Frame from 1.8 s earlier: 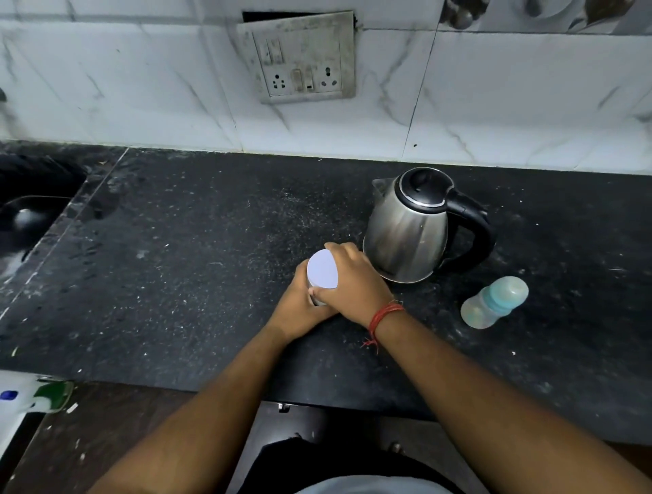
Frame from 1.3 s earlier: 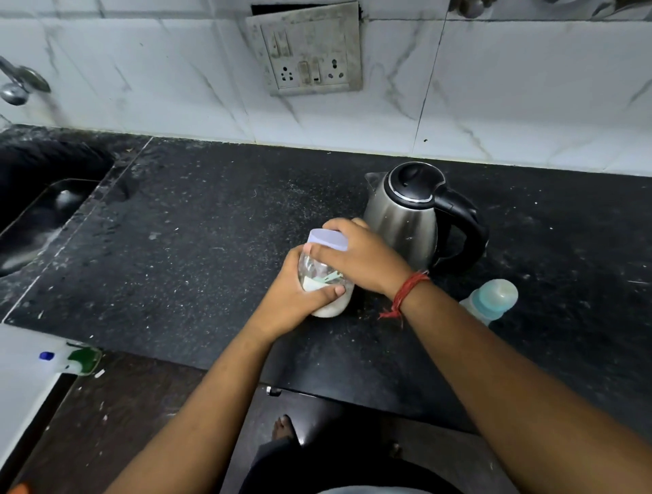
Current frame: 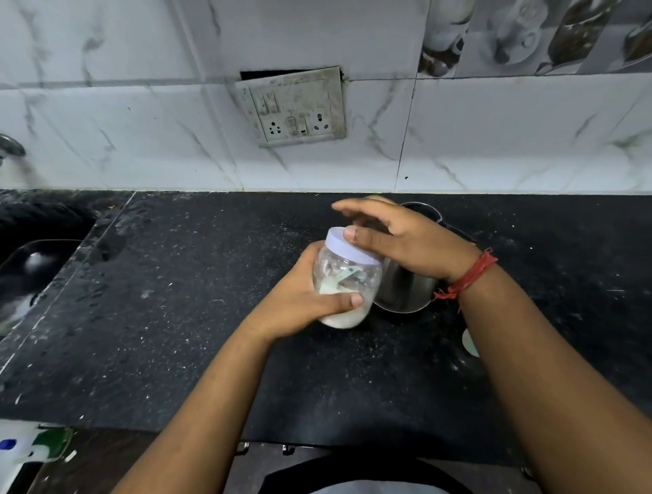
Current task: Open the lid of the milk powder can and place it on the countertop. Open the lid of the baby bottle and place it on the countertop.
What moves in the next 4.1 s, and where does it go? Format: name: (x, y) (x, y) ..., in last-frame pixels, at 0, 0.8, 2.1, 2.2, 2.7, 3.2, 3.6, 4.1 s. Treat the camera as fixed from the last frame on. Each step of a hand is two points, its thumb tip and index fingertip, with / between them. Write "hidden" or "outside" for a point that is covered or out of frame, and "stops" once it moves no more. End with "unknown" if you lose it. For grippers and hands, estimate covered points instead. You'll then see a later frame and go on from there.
clear milk powder jar: (346, 287) (344, 269) (341, 272) (332, 264) (298, 301) (302, 321) (298, 318) (298, 318)
round lavender jar lid: (354, 245) (353, 223) (361, 205) (366, 196) (356, 306) (365, 335) (364, 335) (374, 343)
small mint green scoop: (341, 277) (344, 263) (348, 266) (336, 259) (300, 294) (304, 318) stops
left hand: (362, 299)/(344, 247) (364, 285)/(337, 230) (346, 282)/(338, 241) (340, 282)/(327, 236) (316, 331)/(290, 281) (318, 350)/(293, 301) (299, 324)/(269, 285) (371, 312)/(347, 256)
right hand: (343, 233)/(333, 209) (333, 229)/(334, 196) (355, 215)/(344, 194) (359, 207)/(353, 185) (344, 329)/(358, 289) (354, 362)/(367, 316) (350, 356)/(367, 311) (385, 341)/(403, 306)

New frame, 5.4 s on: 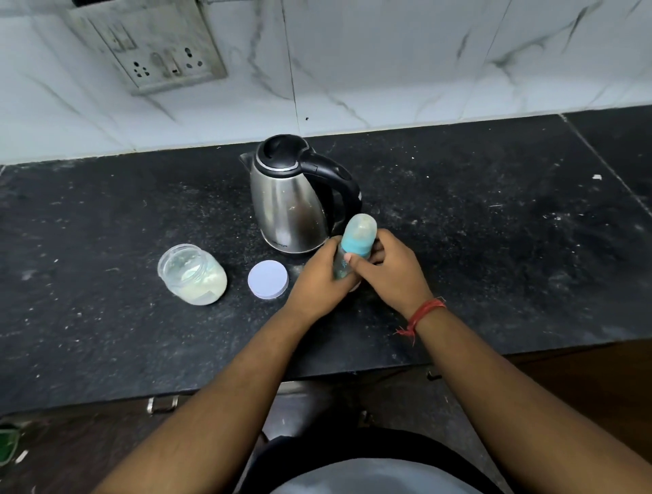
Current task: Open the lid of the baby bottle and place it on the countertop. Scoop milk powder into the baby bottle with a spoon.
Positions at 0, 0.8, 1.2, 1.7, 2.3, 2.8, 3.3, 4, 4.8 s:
clear baby bottle: (346, 267) (250, 264) (215, 278) (246, 246) (224, 247) (225, 249) (239, 237) (235, 249) (307, 269)
translucent dome bottle cap: (361, 229) (268, 221) (246, 213) (265, 200) (248, 187) (247, 190) (260, 191) (282, 175) (376, 259)
blue bottle ring with nipple: (356, 245) (260, 240) (232, 238) (255, 221) (234, 205) (238, 210) (250, 214) (239, 207) (310, 250)
left hand: (363, 267)/(353, 243) (268, 271)/(258, 242) (236, 271)/(254, 266) (269, 250)/(262, 227) (240, 239)/(252, 231) (248, 248)/(259, 238) (261, 242)/(257, 224) (249, 246)/(254, 224) (321, 279)/(317, 244)
right hand: (348, 257)/(359, 242) (243, 215)/(277, 229) (213, 220)/(232, 218) (233, 202)/(255, 204) (229, 192)/(232, 180) (218, 195)/(225, 191) (222, 198)/(242, 190) (254, 178)/(262, 162) (366, 269)/(376, 240)

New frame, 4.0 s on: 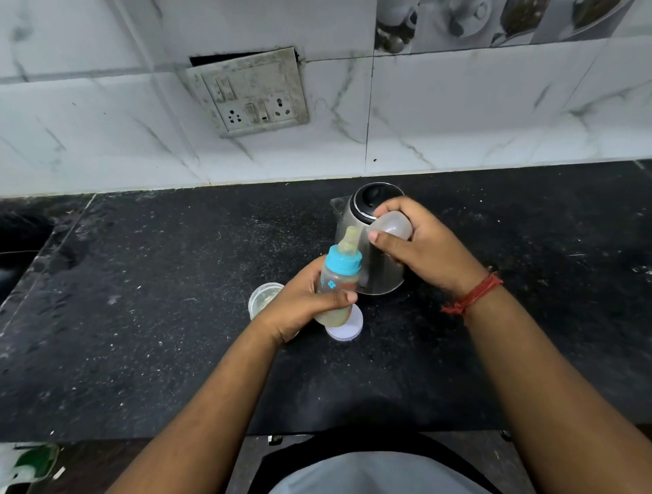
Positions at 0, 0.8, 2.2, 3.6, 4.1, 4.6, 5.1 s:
clear baby bottle: (337, 296) (391, 315) (416, 313) (416, 313) (416, 313) (408, 308) (392, 292)
translucent dome bottle cap: (391, 227) (455, 306) hidden (477, 313) stops
blue bottle ring with nipple: (345, 256) (395, 296) (427, 295) (427, 295) (427, 295) (424, 288) (413, 263)
left hand: (356, 296)/(353, 271) (408, 327)/(401, 289) (397, 291)/(385, 256) (328, 300)/(314, 257) (399, 319)/(396, 278) (417, 321)/(413, 288) (402, 294)/(384, 264)
right hand: (371, 232)/(374, 214) (447, 316)/(456, 287) (459, 253)/(473, 233) (333, 281)/(337, 266) (418, 281)/(434, 266) (409, 292)/(423, 277) (386, 258)/(389, 264)

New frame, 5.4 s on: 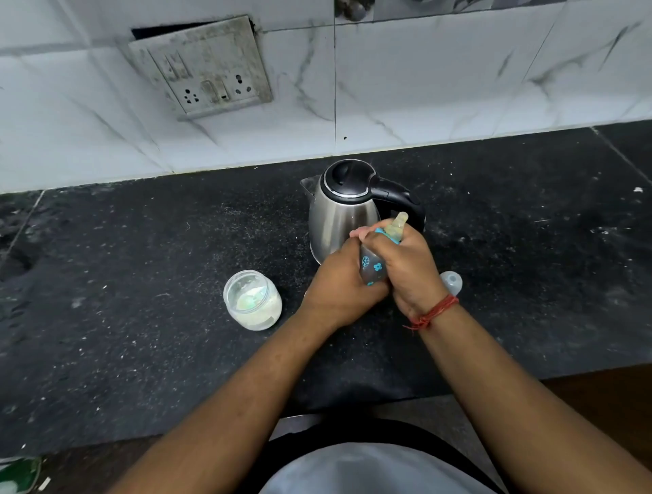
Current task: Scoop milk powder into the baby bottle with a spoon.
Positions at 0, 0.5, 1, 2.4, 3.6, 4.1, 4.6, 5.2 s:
clear milk powder jar: (253, 300) (253, 300) (253, 300) (253, 300) (253, 300) (253, 300) (253, 300) (263, 285)
clear baby bottle: (373, 266) (368, 273) (362, 272) (387, 291) (407, 285) stops
blue bottle ring with nipple: (391, 233) (385, 230) (373, 225) (483, 271) (477, 284) stops
small mint green scoop: (251, 300) (251, 300) (251, 300) (251, 300) (251, 300) (251, 300) (251, 300) (268, 277)
left hand: (385, 277)/(371, 242) (390, 274)/(386, 257) (385, 270)/(382, 250) (406, 308)/(392, 274) (405, 301)/(382, 271) (337, 284)/(312, 252) (252, 306)/(221, 275) (285, 306)/(249, 263)
right hand: (362, 236)/(359, 235) (367, 225)/(364, 207) (383, 227)/(374, 204) (470, 278)/(494, 264) (494, 285)/(502, 253) (362, 278)/(357, 236) (268, 303)/(268, 264) (282, 277)/(269, 262)

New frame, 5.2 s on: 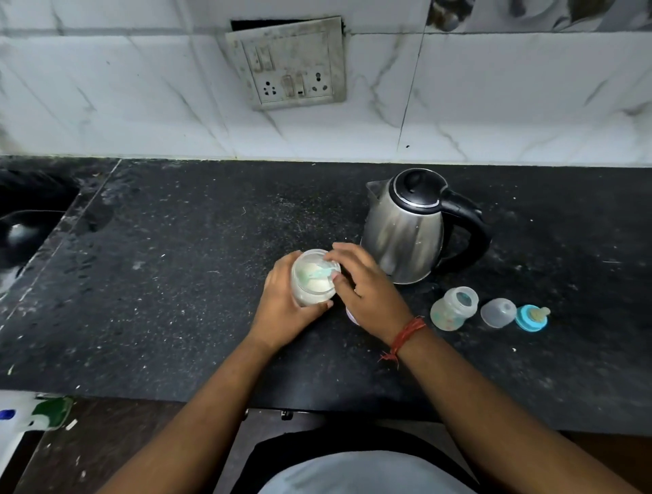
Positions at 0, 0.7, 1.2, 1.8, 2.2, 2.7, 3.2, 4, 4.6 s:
clear milk powder jar: (314, 279) (347, 263) (337, 258) (335, 255) (331, 255) (318, 259) (303, 281) (298, 279) (298, 279)
small mint green scoop: (321, 273) (354, 260) (343, 256) (340, 261) (339, 257) (337, 250) (343, 257) (408, 252) (525, 287)
left hand: (333, 304)/(304, 256) (370, 288)/(334, 234) (363, 279)/(323, 232) (359, 275)/(319, 228) (357, 275)/(317, 230) (343, 279)/(301, 237) (323, 299)/(292, 261) (368, 273)/(351, 244) (471, 321)/(447, 284)
right hand: (337, 275)/(327, 258) (363, 260)/(362, 259) (351, 252)/(358, 253) (344, 257)/(346, 254) (351, 253)/(352, 254) (360, 245)/(355, 247) (362, 258)/(363, 264) (428, 257)/(429, 260) (543, 295)/(545, 298)

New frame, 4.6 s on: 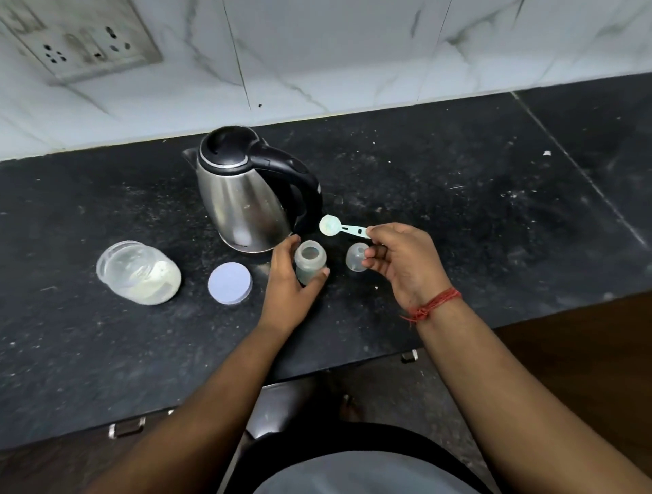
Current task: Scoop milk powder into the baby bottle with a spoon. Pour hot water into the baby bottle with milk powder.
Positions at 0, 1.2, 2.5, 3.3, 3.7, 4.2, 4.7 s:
clear baby bottle: (310, 263) (193, 253) (293, 262) stops
small mint green scoop: (345, 228) (223, 240) (308, 230) (147, 232) (147, 260) (147, 270) (147, 279)
left hand: (325, 272)/(300, 240) (238, 257)/(212, 224) (309, 276)/(286, 236) (98, 271)/(82, 251) (61, 277)/(43, 252) (116, 252)/(100, 223) (254, 255)/(243, 224)
right hand: (367, 231)/(366, 235) (223, 238)/(234, 239) (330, 228)/(324, 231) (157, 228)/(150, 232) (128, 252)/(131, 253) (159, 204)/(149, 199) (277, 144)/(275, 132)

